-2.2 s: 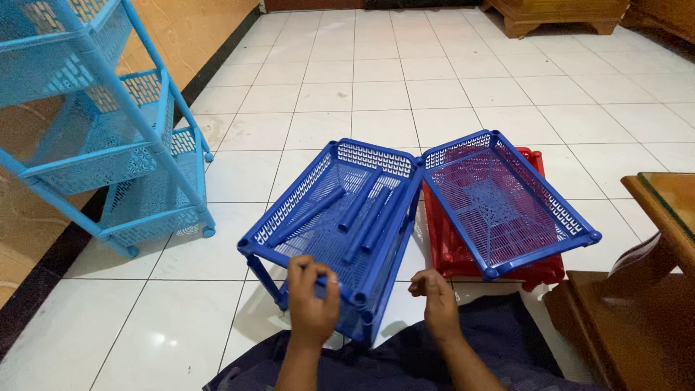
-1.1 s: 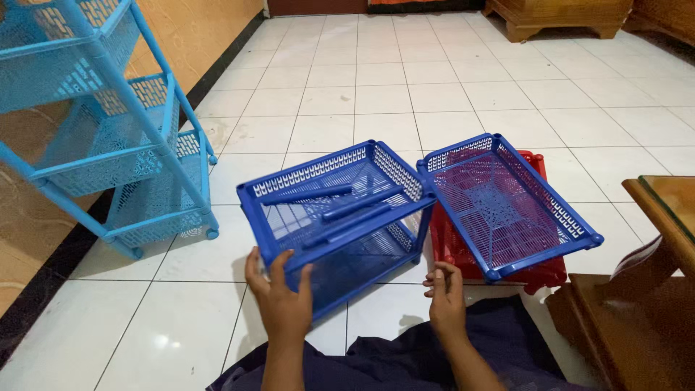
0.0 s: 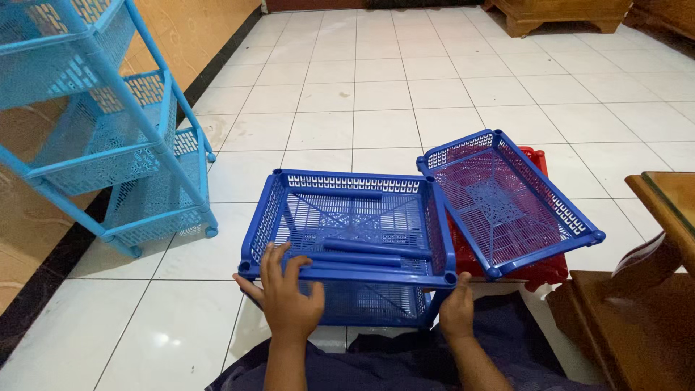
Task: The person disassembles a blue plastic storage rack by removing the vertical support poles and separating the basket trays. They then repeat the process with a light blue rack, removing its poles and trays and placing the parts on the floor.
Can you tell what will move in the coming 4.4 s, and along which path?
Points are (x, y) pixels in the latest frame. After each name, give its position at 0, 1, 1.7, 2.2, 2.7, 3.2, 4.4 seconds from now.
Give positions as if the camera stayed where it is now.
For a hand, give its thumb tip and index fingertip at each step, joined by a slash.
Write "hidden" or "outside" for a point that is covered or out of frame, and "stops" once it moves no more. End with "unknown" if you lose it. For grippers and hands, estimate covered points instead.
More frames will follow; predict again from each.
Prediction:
left hand: (313, 285)/(310, 267) (331, 281)/(320, 263) (342, 274)/(324, 259) (346, 273)/(329, 257) (346, 273)/(332, 259) (342, 282)/(315, 278) (305, 269)/(331, 264)
right hand: (466, 271)/(434, 280) (441, 279)/(430, 265) (437, 287)/(428, 273) (441, 278)/(433, 267) (448, 277)/(437, 267) (440, 278)/(426, 292) (435, 269)/(446, 250)

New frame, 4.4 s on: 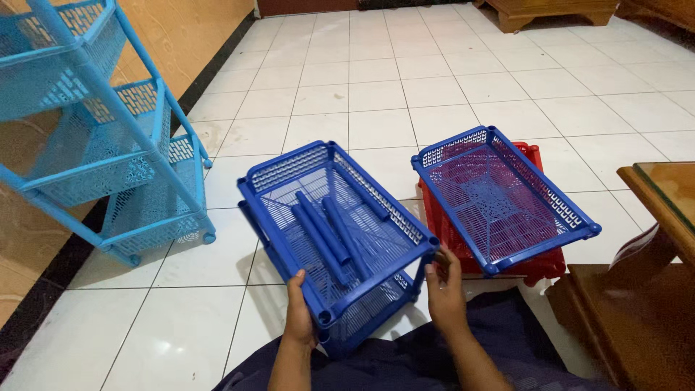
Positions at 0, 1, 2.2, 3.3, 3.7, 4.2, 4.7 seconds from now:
blue basket tray: (331, 231) (346, 227) (347, 206) (374, 203) (432, 205) (495, 186) (502, 192)
blue basket tray: (356, 299) (353, 303) (360, 304) (360, 304) (360, 304) (357, 269) (354, 269)
blue plastic pole: (419, 278) (421, 304) (429, 295) stops
left hand: (300, 272)/(326, 266) (284, 270)/(292, 255) (292, 279)/(290, 243) (352, 302)/(322, 260) (351, 296)/(351, 270) (310, 278)/(321, 280) (302, 274)/(317, 282)
right hand: (429, 267)/(441, 247) (429, 281)/(427, 266) (448, 282)/(433, 253) (445, 263)/(432, 262) (519, 238)/(495, 232) (561, 237)/(538, 228) (544, 235)/(579, 241)

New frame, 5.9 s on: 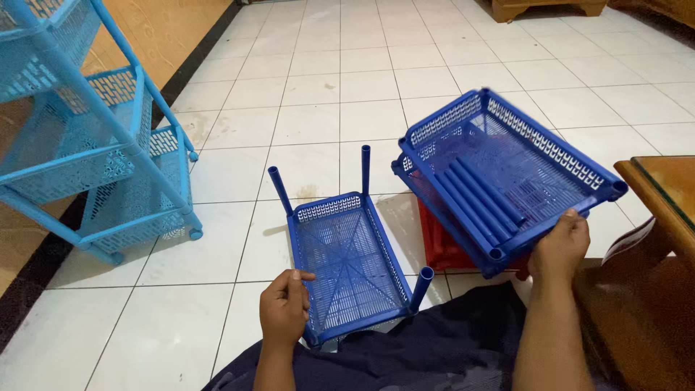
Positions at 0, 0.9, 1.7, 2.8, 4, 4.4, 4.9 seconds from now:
blue basket tray: (344, 266) (346, 265) (361, 255) stops
blue plastic pole: (421, 289) (421, 289) (435, 289) (434, 281) (409, 268) (375, 269) (395, 259)
left hand: (297, 270)/(313, 279) (300, 276)/(313, 281) (303, 264)/(317, 279) (318, 267)/(325, 292) (322, 272)/(328, 296) (327, 273)/(331, 296) (329, 282)/(326, 298)
right hand: (574, 211)/(557, 209) (549, 235)/(571, 242) (428, 267)/(425, 286) (417, 264)/(420, 285) (427, 259)/(425, 258) (379, 308)/(378, 280) (377, 317)/(374, 308)

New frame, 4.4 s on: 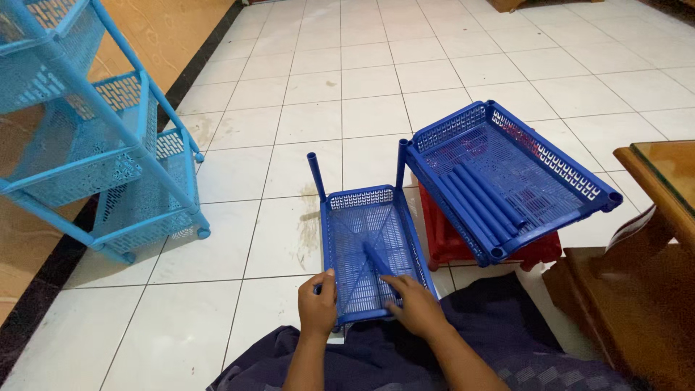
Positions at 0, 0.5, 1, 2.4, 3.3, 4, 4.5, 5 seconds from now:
blue basket tray: (371, 255) (371, 251) (374, 252) (369, 252) (368, 256) (367, 255) (349, 237) (322, 240)
blue plastic pole: (380, 266) (316, 311) stops
blue plastic pole: (319, 293) (314, 297) (321, 302) (321, 281) (318, 271) (355, 261) (320, 252) (320, 252)
left hand: (332, 271)/(337, 294) (334, 280)/(332, 295) (352, 291)/(338, 305) (336, 264)/(336, 293) (336, 281)/(332, 272) (379, 318)/(377, 296) (351, 298)/(350, 276) (359, 302)/(348, 267)
right hand: (385, 305)/(384, 277) (383, 314)/(380, 305) (385, 315)/(380, 307) (384, 315)/(378, 306) (382, 320)/(377, 313) (394, 294)/(397, 284) (391, 294)/(404, 273) (388, 308)/(383, 301)

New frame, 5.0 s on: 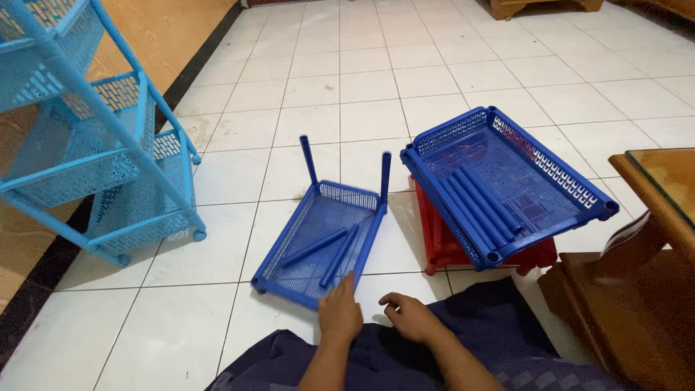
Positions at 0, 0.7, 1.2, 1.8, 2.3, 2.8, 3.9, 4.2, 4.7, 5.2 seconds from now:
blue basket tray: (323, 243) (341, 260) (341, 268) (319, 281) (327, 283) (328, 285) (328, 284) (329, 285) (338, 295) (348, 257)
blue plastic pole: (386, 177) (386, 177) (432, 249) (405, 292) (415, 292) (417, 285) (342, 301) (336, 273) stops
blue plastic pole: (309, 160) (309, 160) (309, 160) (309, 160) (309, 160) (309, 160) (309, 160) (309, 160) (309, 160) (432, 243)
left hand: (359, 305)/(349, 270) (350, 303)/(353, 276) (360, 309)/(367, 295) (378, 324)/(389, 310) (383, 326)/(394, 314) (390, 320)/(384, 308) (361, 303)/(364, 282) (393, 341)/(394, 310) (416, 356)/(397, 326) (372, 326)/(378, 300)
right hand: (388, 311)/(383, 305) (409, 282)/(418, 265) (423, 269)/(441, 249) (386, 283)/(394, 301) (397, 280)/(401, 299) (422, 273)/(409, 282) (401, 278)/(401, 275) (412, 278)/(407, 271) (423, 271)/(433, 261) (422, 270)/(432, 260)

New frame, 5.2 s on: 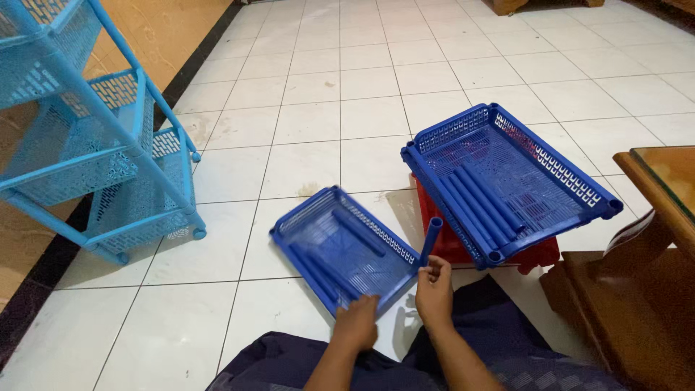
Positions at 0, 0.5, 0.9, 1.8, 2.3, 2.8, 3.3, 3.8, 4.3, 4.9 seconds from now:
blue basket tray: (345, 255) (353, 257) (357, 260) stops
blue plastic pole: (430, 241) (435, 267) (438, 284) (429, 291) (427, 293) (426, 294) (415, 302) hidden (385, 287) (380, 273)
left hand: (369, 324)/(375, 299) (374, 322)/(382, 304) (367, 325)/(391, 305) (399, 323)/(393, 313) stops
right hand: (420, 268)/(429, 258) (421, 257)/(422, 253) (426, 258)/(424, 280) (418, 270)/(423, 290) (422, 264)/(420, 287) (427, 266)/(427, 291) (433, 266)/(428, 282) (433, 268)/(431, 271) (390, 294)/(393, 277) (393, 293)/(391, 276)

